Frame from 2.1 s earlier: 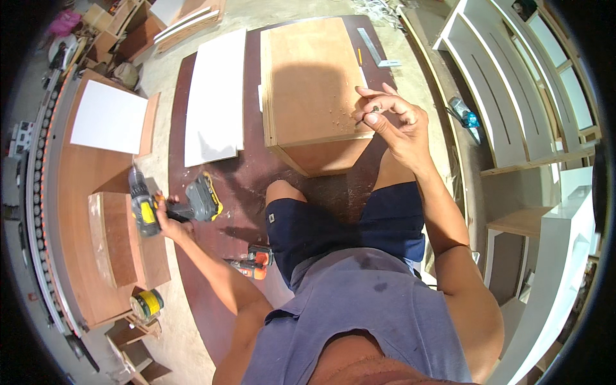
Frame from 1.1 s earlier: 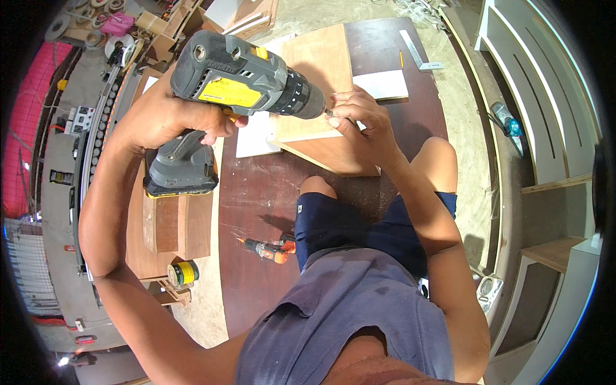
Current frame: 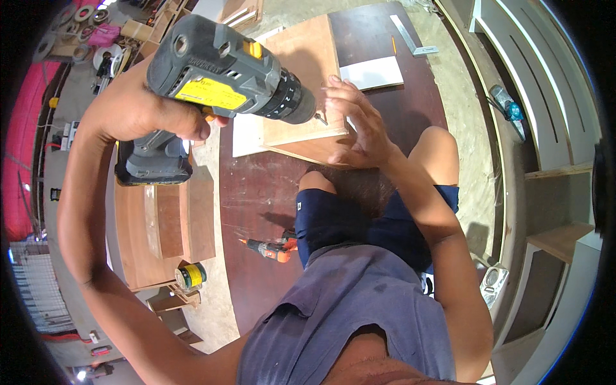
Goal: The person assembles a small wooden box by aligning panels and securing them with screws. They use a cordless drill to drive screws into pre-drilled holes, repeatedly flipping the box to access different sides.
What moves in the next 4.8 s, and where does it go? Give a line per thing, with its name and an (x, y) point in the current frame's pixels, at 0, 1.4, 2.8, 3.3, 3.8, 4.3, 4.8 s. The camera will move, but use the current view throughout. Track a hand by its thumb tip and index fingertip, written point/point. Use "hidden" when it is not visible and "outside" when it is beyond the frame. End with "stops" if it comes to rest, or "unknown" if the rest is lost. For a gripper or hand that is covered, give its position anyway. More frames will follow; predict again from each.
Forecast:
plywood box: (310, 77) (296, 83) (299, 82) (299, 84) (299, 84) (304, 79) (308, 111)
grey and yellow cordless drill: (212, 91) (209, 107) (220, 101) (221, 103) (231, 99) (245, 83) (245, 64)
left hand: (195, 138)/(220, 97) (179, 169)/(184, 125) (167, 168)/(191, 110) (181, 161)/(197, 118) (191, 156)/(204, 117) (216, 148)/(247, 104) (243, 134)/(264, 82)
right hand: (321, 158)/(327, 106) (319, 148)/(327, 107) (320, 149)/(327, 112) (321, 150)/(328, 117) (321, 148)/(328, 118) (328, 156)/(330, 100) (221, 90)/(222, 29)

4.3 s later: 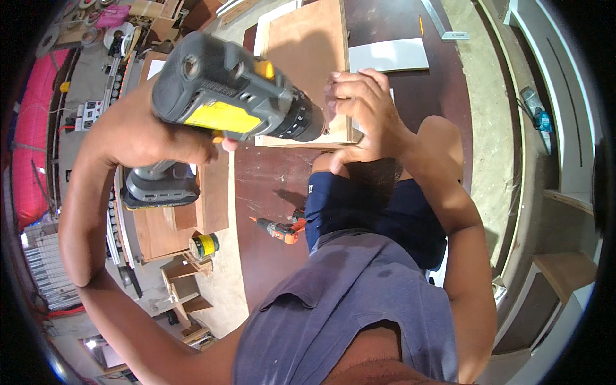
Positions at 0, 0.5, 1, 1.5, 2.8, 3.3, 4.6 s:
plywood box: (308, 72) (311, 109) (314, 147) (314, 147) (286, 128) (302, 126) (317, 92)
grey and yellow cordless drill: (219, 106) (184, 116) (188, 124) (201, 158) (259, 181) stops
small dark screw: (326, 131) (316, 140) (305, 150) (293, 161) hidden hidden hidden
left hand: (199, 170)/(234, 115) (222, 162)/(248, 94) (222, 167)/(238, 105) (236, 153)/(249, 122) (255, 170)/(257, 177) (248, 149)/(237, 153) (305, 218)/(308, 226)
right hand: (329, 162)/(335, 101) (172, 151)/(159, 75) (184, 137)/(168, 86) (304, 106)/(295, 57) (303, 136)/(296, 117) (296, 123)/(296, 112) (353, 70)/(414, 39)

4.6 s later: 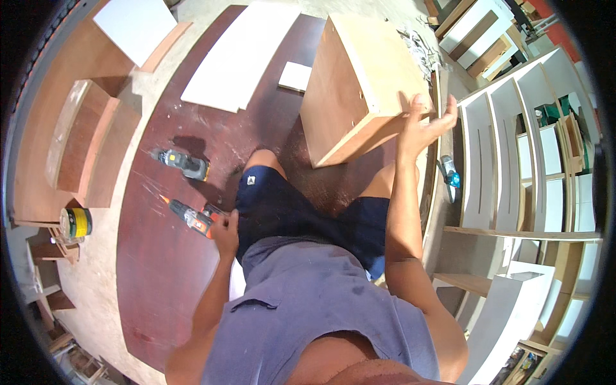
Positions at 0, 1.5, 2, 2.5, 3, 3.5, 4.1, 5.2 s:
plywood box: (358, 89) (359, 82) (357, 79) (354, 87) (362, 97) (368, 94) (356, 79) (356, 74)
grey and yellow cordless drill: (183, 163) (183, 163) (183, 163) (183, 163) (183, 163) (180, 163) (277, 165) (337, 153)
orange and black cordless drill: (197, 218) (250, 174) (339, 160) (188, 210) (160, 220) stops
left hand: (235, 212)/(234, 223) (261, 195)/(261, 182) (339, 179)/(338, 161) (208, 218)/(198, 211) (167, 212)/(162, 215) (203, 161)/(172, 172) (287, 187)/(277, 168) (339, 176)/(332, 147)
right hand: (413, 93)/(453, 100) (421, 60)/(417, 57) (391, 41)/(399, 56) (401, 40)/(408, 52) (411, 39)/(415, 49) (417, 49)/(418, 52) (391, 42)/(401, 63) (390, 39)/(398, 60)

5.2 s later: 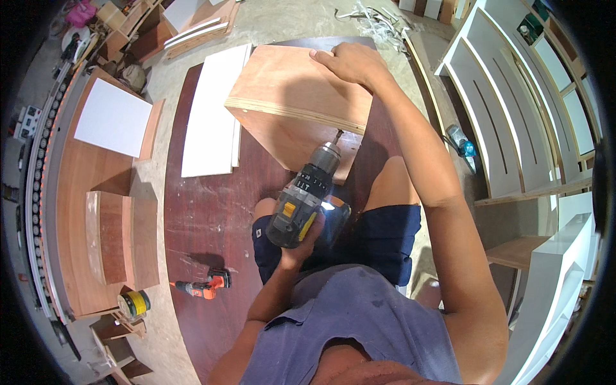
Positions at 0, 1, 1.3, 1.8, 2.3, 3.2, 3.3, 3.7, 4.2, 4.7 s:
plywood box: (300, 108) (302, 105) (301, 103) (315, 105) (340, 119) (338, 122) (329, 116) (361, 126) (360, 116) (340, 150)
grey and yellow cordless drill: (306, 202) (321, 202) (315, 204) (233, 235) (212, 244) (205, 251) stops
left hand: (321, 219)/(304, 194) (336, 218)/(335, 208) (330, 215)/(328, 202) (245, 246)/(236, 220) (203, 233)/(203, 230) (288, 180)/(277, 162) (328, 161)/(303, 139) (321, 169)/(321, 169) (316, 164)/(318, 173) (277, 146)/(261, 148)
right hand: (313, 54)/(340, 65) (318, 54)/(338, 61) (317, 52)/(337, 63) (325, 49)/(341, 60) (375, 63)/(363, 74) (409, 135)/(392, 116) (402, 148)/(396, 123) (438, 140)/(417, 111) (446, 116)/(429, 94) (403, 184)/(387, 170)

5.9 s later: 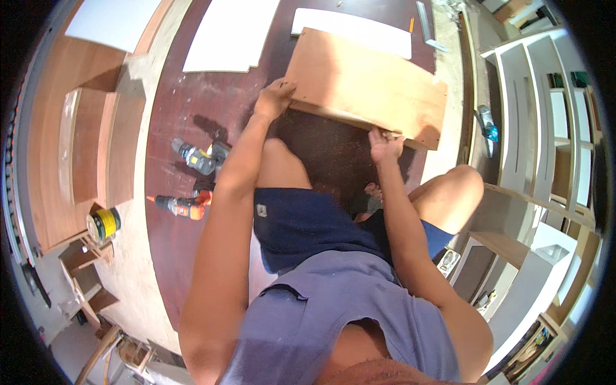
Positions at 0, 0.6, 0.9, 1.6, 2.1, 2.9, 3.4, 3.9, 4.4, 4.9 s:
grey and yellow cordless drill: (199, 157) (199, 157) (199, 157) (199, 157) (199, 157) (195, 172) (198, 160) (283, 168) stops
orange and black cordless drill: (184, 204) (184, 204) (184, 204) (184, 204) (184, 204) (184, 204) (184, 204) (186, 202) (162, 214) (358, 122)
left hand: (290, 96)/(295, 82) (281, 145)/(274, 138) (295, 100)/(288, 81) (292, 96)/(290, 82) (285, 104)/(277, 87) (233, 156)/(203, 162) (226, 145)/(210, 161) (204, 188)/(181, 201) (159, 203)/(150, 200) (333, 123)/(336, 111)
right hand: (403, 134)/(385, 128) (400, 116)/(383, 118) (398, 117)/(384, 121) (407, 128)/(384, 126) (386, 119)/(386, 103) (391, 118)/(389, 98) (393, 124)/(390, 105) (392, 123)/(389, 108) (377, 125)/(377, 112) (369, 120)/(379, 96)

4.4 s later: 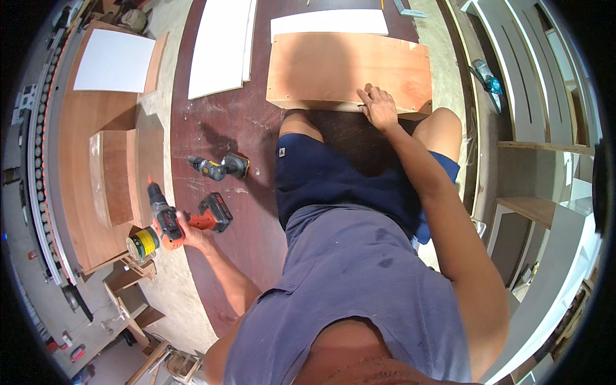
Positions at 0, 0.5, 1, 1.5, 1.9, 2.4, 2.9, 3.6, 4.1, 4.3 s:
orange and black cordless drill: (180, 218) (309, 101) (327, 90) (328, 90) (330, 90) (332, 88) (332, 89) (311, 122) (321, 115) (325, 114)
left hand: (180, 212)/(172, 212) (305, 111)/(306, 100) (323, 103)/(322, 92) (323, 103)/(322, 92) (324, 104)/(321, 94) (325, 104)/(323, 95) (323, 103)/(322, 95) (325, 103)/(320, 99) (324, 99)/(323, 94) (327, 97)/(322, 94)
right hand: (363, 105)/(359, 92) (358, 102)/(359, 77) (363, 98)/(356, 80) (364, 98)/(357, 80) (364, 98)/(356, 79) (365, 97)/(357, 79) (365, 99)/(357, 80) (322, 69)/(320, 68) (324, 68)/(325, 69) (325, 67)/(326, 67)

